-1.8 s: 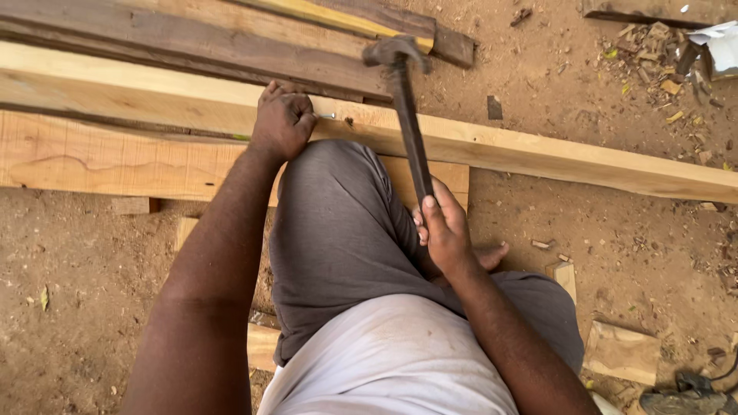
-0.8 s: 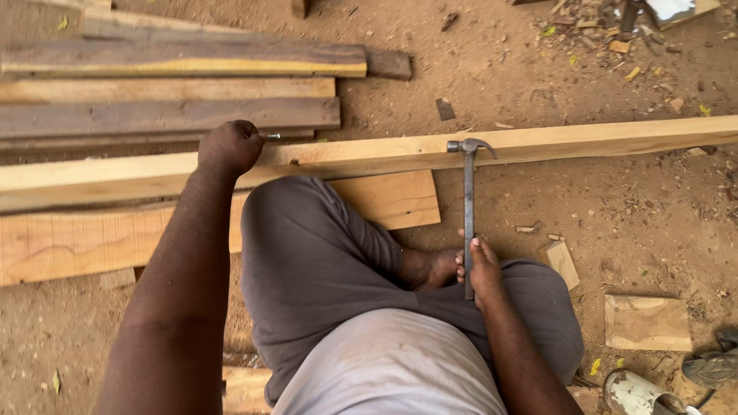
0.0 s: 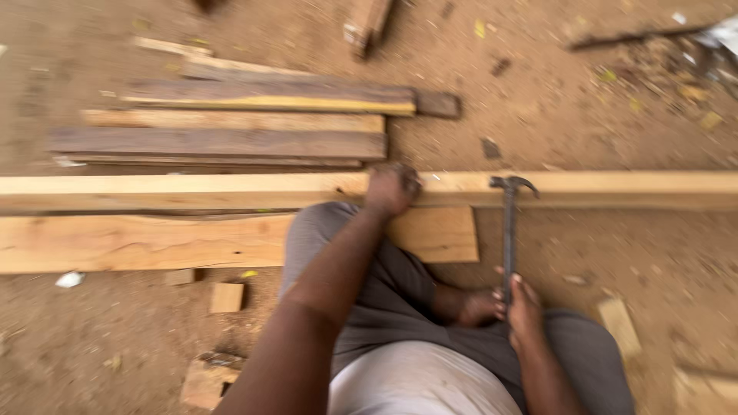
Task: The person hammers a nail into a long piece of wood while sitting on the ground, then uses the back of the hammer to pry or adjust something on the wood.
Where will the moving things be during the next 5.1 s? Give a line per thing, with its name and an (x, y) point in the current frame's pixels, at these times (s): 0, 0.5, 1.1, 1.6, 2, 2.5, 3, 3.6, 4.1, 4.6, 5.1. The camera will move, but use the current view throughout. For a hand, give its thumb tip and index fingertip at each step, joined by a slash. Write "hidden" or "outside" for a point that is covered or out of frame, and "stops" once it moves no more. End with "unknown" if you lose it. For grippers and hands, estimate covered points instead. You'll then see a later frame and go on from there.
claw hammer: (510, 236) (504, 226) (484, 226) (483, 226) (483, 238) (480, 234) (480, 239) (485, 239) (481, 241) (486, 237) (492, 237)
long pale wooden plank: (455, 189) (445, 188) (436, 196) (437, 194) (443, 199) (440, 198) (440, 199) (443, 198) (447, 199) (449, 197) (451, 189)
metal nail: (429, 176) (414, 178) (398, 183) (400, 182) (406, 183) (405, 185) (404, 186) (408, 189) (447, 198) (447, 196) (448, 185)
left hand: (420, 180)/(413, 176) (408, 183)/(400, 184) (386, 185)/(384, 184) (388, 185)/(387, 184) (391, 191)/(391, 186) (390, 192)/(390, 187) (388, 194)/(389, 190) (391, 196)/(392, 191) (435, 198)/(433, 198) (434, 196)/(433, 199) (439, 186)/(433, 189)
right hand: (512, 275)/(496, 270) (503, 262)/(498, 254) (480, 261)/(473, 251) (468, 264)/(468, 254) (468, 271)/(469, 262) (467, 270)/(463, 264) (465, 272)/(464, 265) (468, 273)/(468, 265) (475, 274)/(466, 270) (485, 276)/(472, 276) (492, 282)/(479, 287)

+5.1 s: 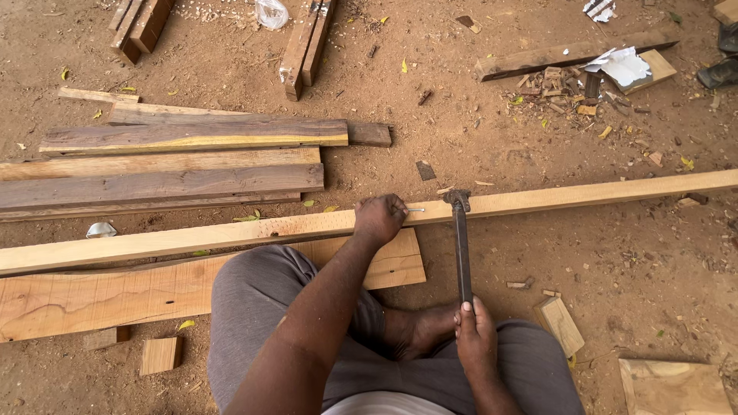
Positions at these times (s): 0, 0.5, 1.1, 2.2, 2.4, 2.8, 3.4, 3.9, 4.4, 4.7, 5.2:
claw hammer: (462, 256) (470, 261) (458, 266) (479, 255) (472, 255) (476, 248) (482, 257) (456, 265) (484, 253) (455, 253) (466, 241)
long pale wooden plank: (417, 213) (422, 218) (431, 221) stops
metal nail: (415, 210) (417, 214) (435, 217) (428, 212) (425, 215) (426, 214) (428, 221) (424, 222) (422, 214) stops
left hand: (406, 211)/(402, 215) (406, 214)/(403, 218) (422, 219)/(420, 221) (416, 213)/(411, 215) (414, 215)/(411, 218) (414, 215)/(412, 218) (415, 220)/(414, 221) (411, 221)/(409, 222) (410, 213)/(409, 214) stops
right hand: (467, 301)/(456, 308) (468, 310)/(460, 316) (458, 313)/(449, 321) (476, 308)/(467, 302) (478, 307)/(470, 303) (479, 305)/(473, 297) (478, 318)/(470, 310) (470, 318)/(464, 313) (488, 313)/(486, 300) (472, 302)/(466, 298) (475, 302)/(474, 294)

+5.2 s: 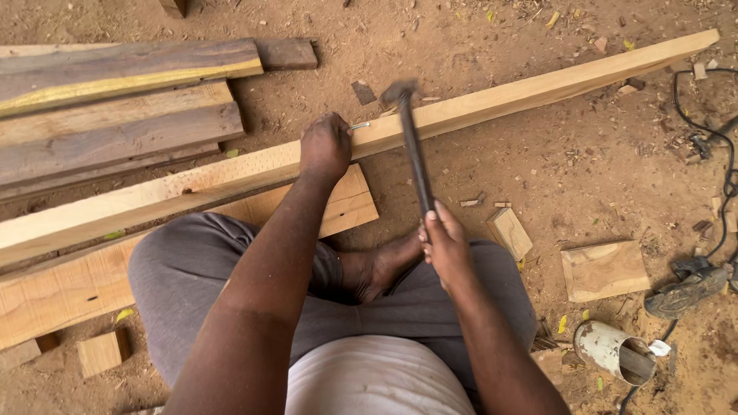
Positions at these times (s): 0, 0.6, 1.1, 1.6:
claw hammer: (414, 152) (418, 169) (408, 178) (410, 175)
metal nail: (360, 126) (365, 134) (369, 138) (364, 135)
right hand: (429, 216)/(426, 205) (430, 224)/(422, 221) (429, 227)/(425, 214) (426, 226)/(423, 213)

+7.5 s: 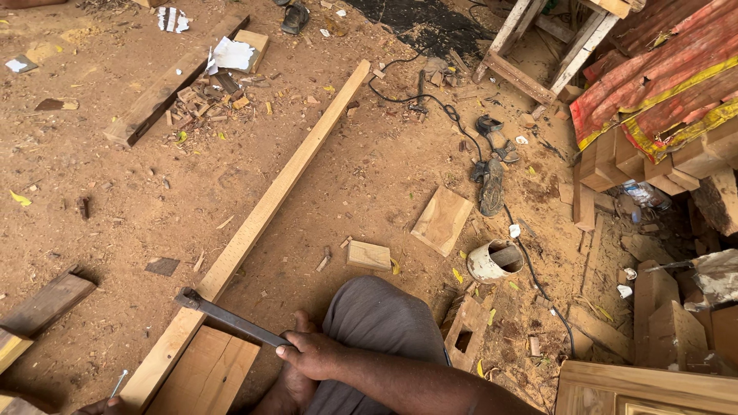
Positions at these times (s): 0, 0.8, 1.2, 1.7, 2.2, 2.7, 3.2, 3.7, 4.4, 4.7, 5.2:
claw hammer: (239, 323) (237, 321) (238, 320) (238, 320) (238, 321) (237, 322) (238, 322) (239, 321) (259, 304) (247, 323) (246, 338)
long pale wooden plank: (173, 342) (170, 344) (170, 343) (171, 343) (170, 344) (169, 345) (171, 345) (172, 345) (193, 321) (166, 344) (172, 347)
metal nail: (119, 383) (121, 381) (122, 380) (122, 380) (121, 381) (120, 382) (121, 383) (124, 382) (141, 361) (126, 371) (156, 345)
left hand: (118, 379)/(114, 403) (112, 382)/(111, 402) (114, 385)/(112, 398) (113, 388)/(112, 399) (112, 389)/(109, 395) (112, 391)/(110, 402) (115, 390)/(113, 395) (116, 391)/(114, 402) (133, 389)/(124, 391) (119, 389)/(115, 393) (149, 363)/(144, 364)
right hand: (279, 349)/(285, 340) (279, 348)/(286, 340) (279, 349)/(286, 339) (279, 348)/(286, 341) (278, 348)/(286, 343) (278, 349)/(285, 342) (278, 349)/(285, 343) (280, 348)/(287, 340) (304, 332)/(302, 334) (293, 343)/(286, 344) (293, 353)/(298, 353)

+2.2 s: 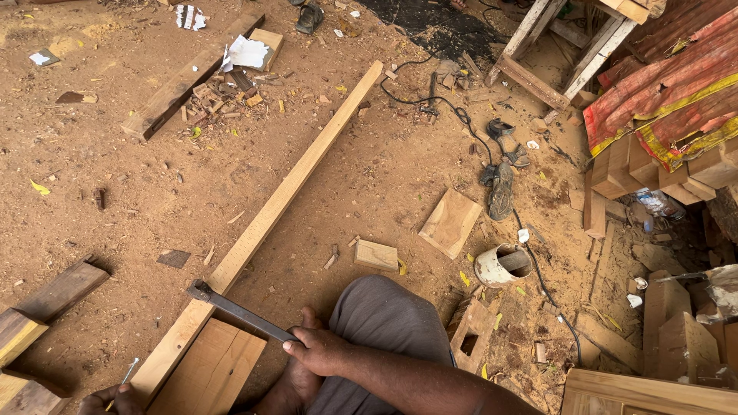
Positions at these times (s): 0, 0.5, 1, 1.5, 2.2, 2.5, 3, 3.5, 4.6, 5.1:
claw hammer: (246, 315) (245, 316) (246, 316) (247, 315) (267, 298) (255, 317) (254, 331) (265, 308) (242, 309) (235, 299)
long pale wooden plank: (179, 335) (178, 336) (179, 337) (181, 336) (202, 314) (175, 336) (181, 338) (186, 321) stops
metal nail: (130, 370) (129, 371) (131, 371) (133, 371) (151, 351) (136, 361) (166, 336) (165, 336) (179, 320) (170, 322)
left hand: (122, 377)/(119, 383) (122, 379)/(120, 390) (125, 379)/(123, 383) (125, 380)/(124, 390) (142, 378)/(134, 380) (129, 378)/(126, 382) (159, 353)/(154, 354) (152, 349)/(147, 353) (170, 332)/(165, 336) (163, 336)/(161, 338)
right hand: (285, 343)/(292, 338) (284, 344)/(292, 337) (285, 343)/(292, 338) (287, 343)/(294, 335) (311, 328)/(308, 329) (299, 339)/(293, 339) (299, 349)/(304, 349) (302, 333)/(300, 339) (288, 326)/(281, 316) (280, 329)/(278, 323)

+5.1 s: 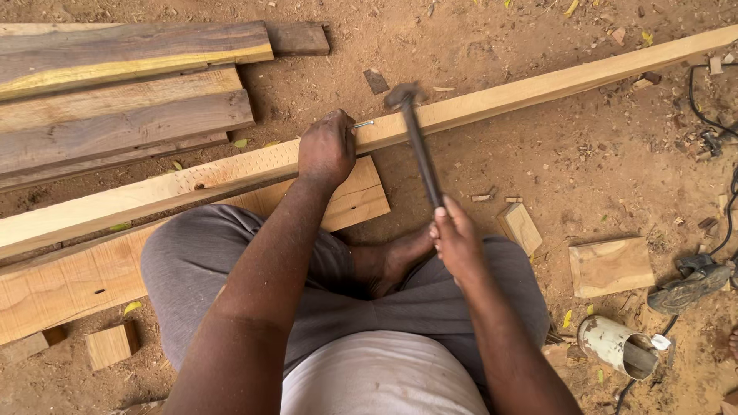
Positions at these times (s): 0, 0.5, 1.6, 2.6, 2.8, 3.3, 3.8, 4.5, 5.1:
claw hammer: (421, 153) (453, 149) (421, 157) (443, 158) (403, 172) (416, 165) (434, 154) (410, 151) (431, 169)
metal nail: (364, 123) (367, 132) (360, 124) (358, 133) (355, 132) (353, 137) (351, 127) (346, 127) (356, 137)
left hand: (352, 128)/(348, 128) (352, 131)/(350, 131) (345, 128)/(341, 129) (341, 131)/(340, 135) (340, 132)/(339, 135) (339, 137)/(337, 137) (337, 132)/(334, 132) (333, 132)/(330, 135) (337, 136)/(336, 143)
right hand: (435, 213)/(430, 204) (451, 219)/(441, 209) (434, 216)/(435, 198) (443, 228)/(435, 210) (425, 231)/(426, 210) (429, 233)/(434, 211) (439, 225)/(438, 200) (425, 213)/(429, 193) (435, 230)/(434, 201)

